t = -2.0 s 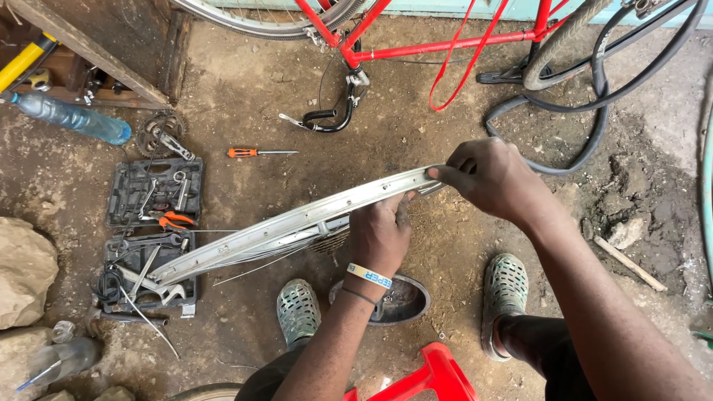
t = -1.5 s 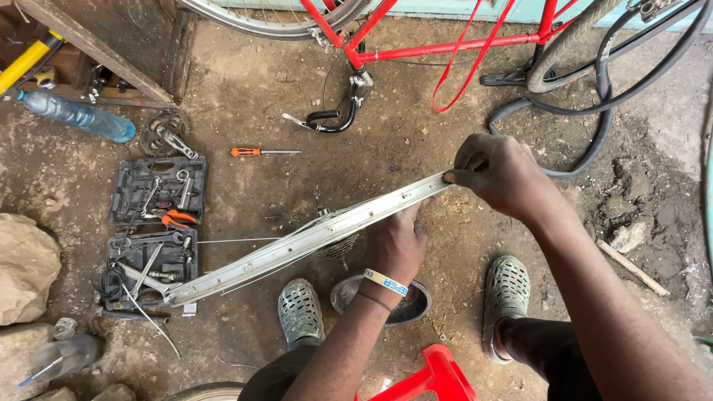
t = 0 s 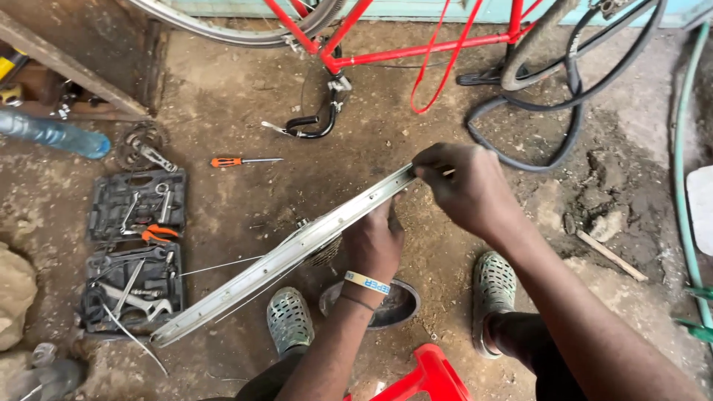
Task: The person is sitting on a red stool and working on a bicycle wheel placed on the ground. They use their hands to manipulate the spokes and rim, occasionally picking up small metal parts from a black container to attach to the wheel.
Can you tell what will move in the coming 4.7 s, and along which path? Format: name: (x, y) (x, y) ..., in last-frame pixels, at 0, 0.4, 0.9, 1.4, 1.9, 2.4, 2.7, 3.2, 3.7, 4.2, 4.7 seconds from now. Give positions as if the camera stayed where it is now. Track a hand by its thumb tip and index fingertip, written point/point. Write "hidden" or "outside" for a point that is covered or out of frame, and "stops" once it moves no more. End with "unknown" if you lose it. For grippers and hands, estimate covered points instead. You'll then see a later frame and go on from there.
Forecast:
silver bicycle wheel without tire: (299, 247) (301, 247) (296, 249) (303, 258) (278, 233) (279, 234) (285, 233) (315, 209) (338, 185) (343, 174) (322, 188)
left hand: (393, 203)/(400, 195) (389, 201)/(396, 196) (382, 208)/(393, 198) (402, 226)/(404, 211) (350, 170)/(360, 169) (356, 175)/(368, 177) (365, 183)/(377, 195) (374, 183)/(389, 201) (349, 198)/(363, 211) (311, 176)/(309, 171) (390, 188)/(405, 176)
right hand: (422, 173)/(411, 162) (422, 167)/(409, 159) (415, 168)/(409, 157) (427, 182)/(427, 167) (414, 180)/(413, 176) (396, 277)/(400, 268) (421, 160)/(436, 149) (409, 161)/(411, 175) (442, 129)/(438, 154) (440, 137)/(419, 137) (409, 166)/(407, 152)

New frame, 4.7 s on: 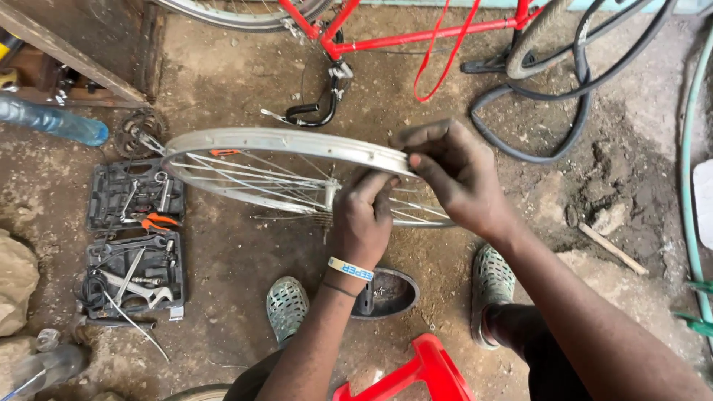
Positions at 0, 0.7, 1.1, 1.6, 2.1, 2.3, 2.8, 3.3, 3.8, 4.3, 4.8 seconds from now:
silver bicycle wheel without tire: (317, 180) (311, 191) stops
right hand: (406, 158)/(404, 144) (417, 168)/(424, 169) (420, 166)/(425, 160) (420, 169)/(424, 167) (415, 172)/(412, 173) (422, 169)/(425, 165) (416, 171)/(413, 173) (423, 167)/(429, 166) (421, 169)/(426, 171) (418, 171)/(418, 167) (422, 170)/(423, 165)

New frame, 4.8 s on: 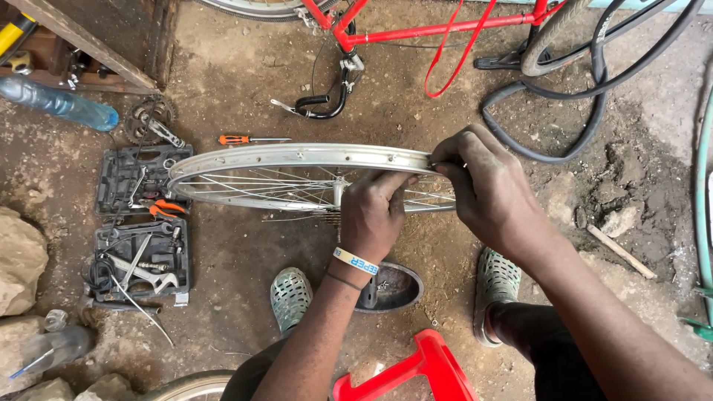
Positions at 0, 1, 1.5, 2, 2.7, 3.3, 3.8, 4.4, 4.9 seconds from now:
silver bicycle wheel without tire: (320, 182) (293, 171) (310, 167) (332, 168) (336, 172) (327, 167) (320, 170) (294, 176) (283, 176)
black oval container: (379, 286) (372, 287) (368, 287) (333, 306) (337, 299) (384, 281) (392, 269) (392, 275) (397, 277)
left hand: (401, 182)/(415, 174) (332, 140)/(334, 135) (319, 143)/(328, 143) (328, 143)/(329, 151) (333, 145)/(330, 150) (335, 143)/(334, 147) (327, 152)/(342, 140) (334, 146)/(336, 125) (330, 143)/(342, 137)
right hand: (436, 163)/(437, 157) (408, 284)/(412, 286) (407, 288)/(412, 284) (374, 315)/(375, 318) (376, 312)/(381, 314) (425, 279)/(423, 271) (431, 257)/(428, 259) (425, 258)/(425, 252) (418, 248)/(425, 231)

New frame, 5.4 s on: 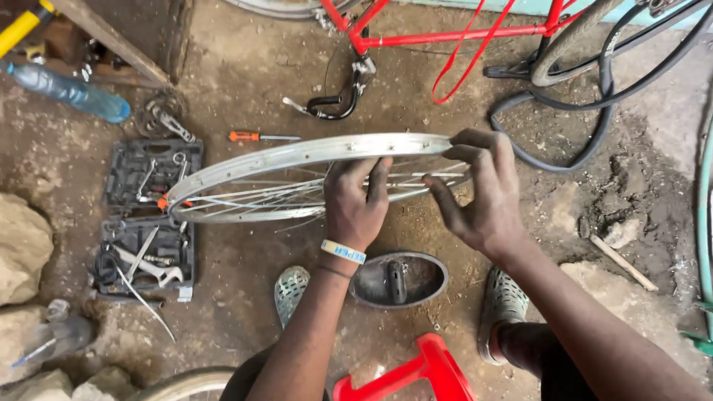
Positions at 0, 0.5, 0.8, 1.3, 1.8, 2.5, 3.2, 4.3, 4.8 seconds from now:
silver bicycle wheel without tire: (317, 182) (345, 173) (357, 162) (352, 183) (360, 175) (332, 172) (328, 186) stops
left hand: (384, 159)/(389, 147) (407, 175)/(427, 161) (458, 229)/(467, 229) (410, 179)/(407, 187) (289, 154)/(274, 152) (422, 169)/(435, 155) (418, 181)/(436, 171) stops
right hand: (427, 174)/(448, 154) (461, 169)/(467, 155) (473, 158)/(479, 145) (467, 159)/(469, 134) (474, 157)/(474, 136) (457, 139)/(467, 145) (459, 152)/(470, 155) (459, 153)/(467, 151) (465, 156)/(467, 150)

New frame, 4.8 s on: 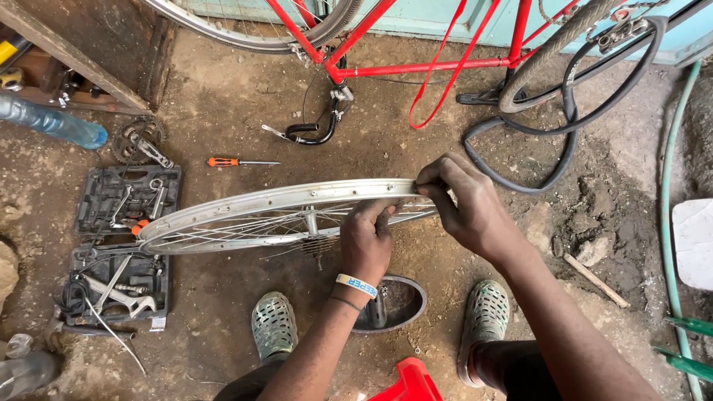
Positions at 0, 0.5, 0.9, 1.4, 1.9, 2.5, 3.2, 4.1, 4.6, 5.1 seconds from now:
silver bicycle wheel without tire: (292, 217) (295, 218) (298, 219) (296, 219) (292, 213) (293, 221) (293, 208) (297, 189) (297, 199) (307, 215)
left hand: (383, 212)/(398, 202) (385, 211)/(400, 200) (385, 212)/(401, 201) (387, 211)/(402, 201) (374, 194)/(387, 190) (382, 200)/(387, 198) (373, 194)/(376, 192) (328, 196)/(331, 186) (348, 179)/(355, 166) (350, 190)/(365, 183)
right hand: (420, 187)/(422, 182) (425, 189)/(432, 183) (420, 190)/(425, 184) (430, 182)/(425, 185) (404, 235)/(403, 236) (415, 236)/(416, 238) (409, 189)/(421, 178) (412, 170)/(416, 162) (465, 160)/(460, 158) (407, 295)/(404, 283)

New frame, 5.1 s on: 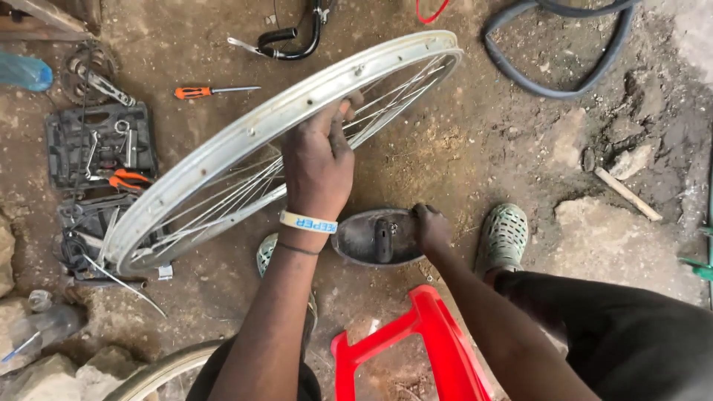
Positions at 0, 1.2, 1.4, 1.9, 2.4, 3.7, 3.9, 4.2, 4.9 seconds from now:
silver bicycle wheel without tire: (284, 154) (279, 154) (282, 156) (234, 195) (238, 182) (230, 221) (229, 226) (233, 223) (237, 218)
black oval container: (381, 237) (422, 202) stops
left hand: (338, 114)/(358, 102) (328, 135)/(348, 124) (331, 134)/(354, 129) (330, 134)/(324, 147) (336, 132)/(332, 149) unknown
right hand: (418, 226)/(415, 213) (395, 253)/(392, 244) (393, 253)/(393, 245) (423, 217)/(427, 217) (371, 242)/(375, 240) (458, 129)/(457, 137) (472, 130)/(454, 131) (427, 205)/(417, 214) (432, 283)/(434, 287)

